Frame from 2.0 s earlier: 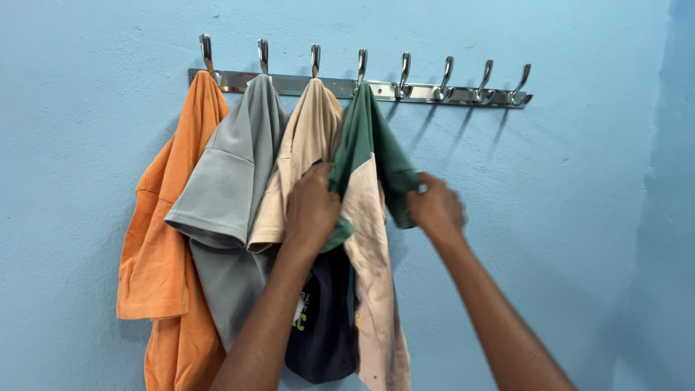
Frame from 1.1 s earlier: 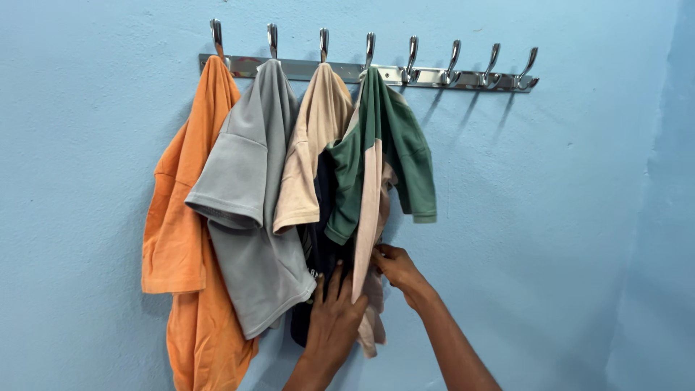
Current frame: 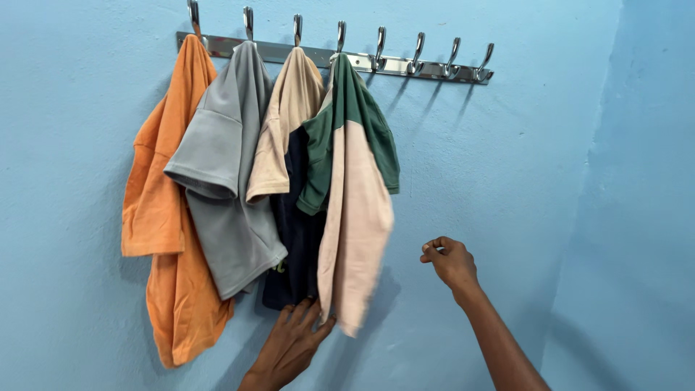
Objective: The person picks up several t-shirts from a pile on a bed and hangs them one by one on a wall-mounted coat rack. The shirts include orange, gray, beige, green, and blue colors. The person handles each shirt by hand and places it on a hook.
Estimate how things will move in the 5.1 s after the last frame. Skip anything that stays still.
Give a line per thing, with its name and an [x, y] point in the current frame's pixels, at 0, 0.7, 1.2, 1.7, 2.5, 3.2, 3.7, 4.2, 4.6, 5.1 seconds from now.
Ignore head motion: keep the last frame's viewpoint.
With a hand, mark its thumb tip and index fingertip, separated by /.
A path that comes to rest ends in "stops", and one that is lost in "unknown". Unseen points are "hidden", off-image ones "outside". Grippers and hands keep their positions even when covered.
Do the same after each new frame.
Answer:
left hand: [310, 333]/[329, 316] outside outside unknown
right hand: [426, 248]/[424, 253] [455, 309]/[449, 306] outside outside unknown

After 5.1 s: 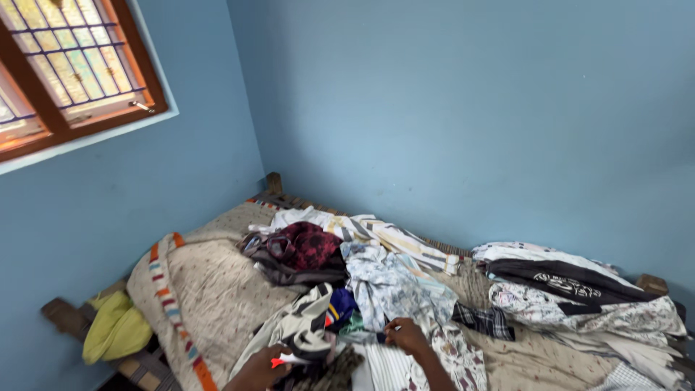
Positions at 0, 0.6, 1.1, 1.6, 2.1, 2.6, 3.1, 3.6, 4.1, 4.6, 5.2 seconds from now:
blue and red t-shirt: [339, 306] [339, 306] [339, 306] [313, 313] [315, 300] [309, 297] [305, 291] [319, 250] [372, 235] [448, 272] [639, 384]
left hand: [293, 366]/[293, 348] [316, 333]/[315, 324] [339, 330]/[339, 312] [285, 325]/[283, 305] [297, 298]/[300, 285] [296, 293]/[298, 293] [315, 271]/[314, 270] [311, 234]/[319, 218] [358, 199]/[363, 195] [446, 204]/[452, 199] [634, 227]/[617, 240]
right hand: [384, 330]/[383, 329] [349, 333]/[351, 336] [341, 318]/[343, 322] [333, 323]/[341, 313] [329, 308]/[331, 315] [326, 297]/[327, 299] [326, 295]/[329, 287] [360, 242]/[362, 245] [405, 232]/[408, 242] [515, 254]/[511, 251] outside

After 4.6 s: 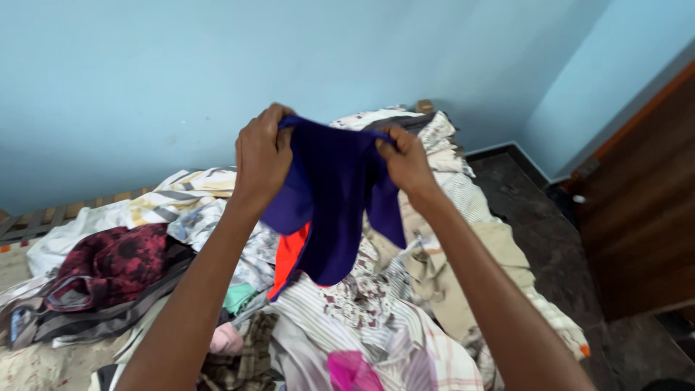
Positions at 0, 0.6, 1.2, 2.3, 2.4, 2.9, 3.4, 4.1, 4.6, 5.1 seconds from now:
blue and red t-shirt: [331, 201] [539, 208] [676, 173] outside outside outside outside outside outside outside
left hand: [288, 125]/[291, 115] [501, 64]/[488, 86] outside/[679, 21] outside outside outside outside outside outside outside
right hand: [379, 143]/[372, 142] [624, 98]/[596, 112] outside outside outside outside outside outside outside outside

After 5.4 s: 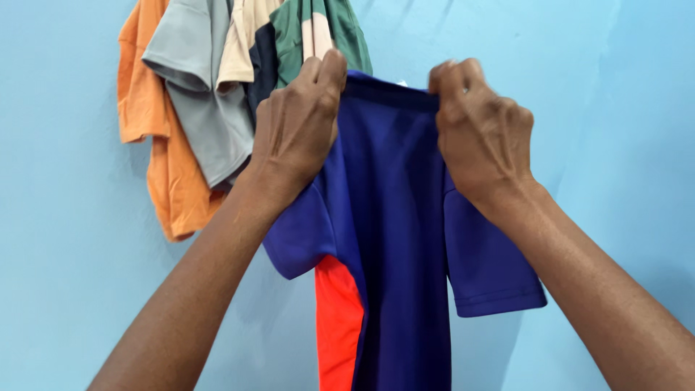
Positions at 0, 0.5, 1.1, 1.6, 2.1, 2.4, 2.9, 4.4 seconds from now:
blue and red t-shirt: [391, 239] [354, 100] [358, 45] [365, 39] [369, 41] [360, 43] [357, 41] [358, 56]
left hand: [333, 80]/[332, 71] [328, 5]/outside outside outside outside outside outside [335, 63]/[333, 50]
right hand: [459, 91]/[444, 85] [420, 16]/[392, 7] outside outside outside outside outside [374, 54]/[373, 33]

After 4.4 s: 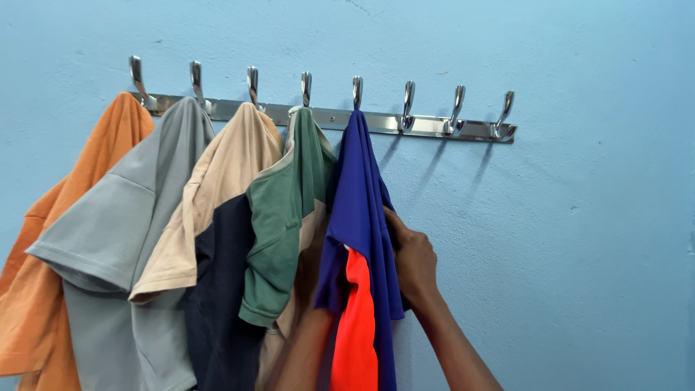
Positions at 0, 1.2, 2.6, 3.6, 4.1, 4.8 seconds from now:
blue and red t-shirt: [358, 250] [348, 284] [354, 300] hidden hidden hidden
left hand: [331, 238]/[331, 220] [281, 332]/[290, 334] outside unknown
right hand: [384, 233]/[382, 206] [411, 319]/[406, 331] outside unknown

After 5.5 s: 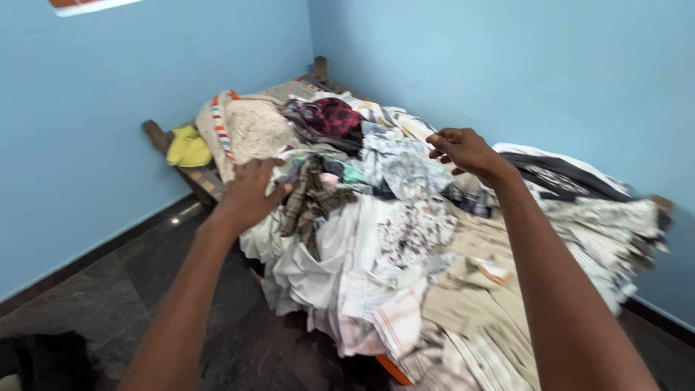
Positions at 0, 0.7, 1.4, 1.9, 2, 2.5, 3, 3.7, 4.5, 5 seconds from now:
mint green garment: [347, 172] [347, 172] [347, 172] [347, 172] [347, 172] [347, 172] [356, 158] [350, 133] [357, 58] [357, 50]
left hand: [288, 189]/[279, 163] [239, 150]/[236, 138] [302, 149]/[303, 144] [330, 161]/[331, 157] [332, 162]/[334, 160] [332, 175]/[336, 169] [332, 181]/[336, 177] [351, 137]/[354, 132] [359, 76]/[355, 85] [364, 58]/[369, 67]
right hand: [430, 137]/[432, 142] [354, 119]/[358, 129] [354, 168]/[356, 172] [362, 197]/[365, 198] [359, 196]/[364, 197] [356, 197]/[360, 197] [369, 179]/[371, 179] [366, 155]/[367, 153] [411, 86]/[415, 85] [385, 81]/[389, 86]

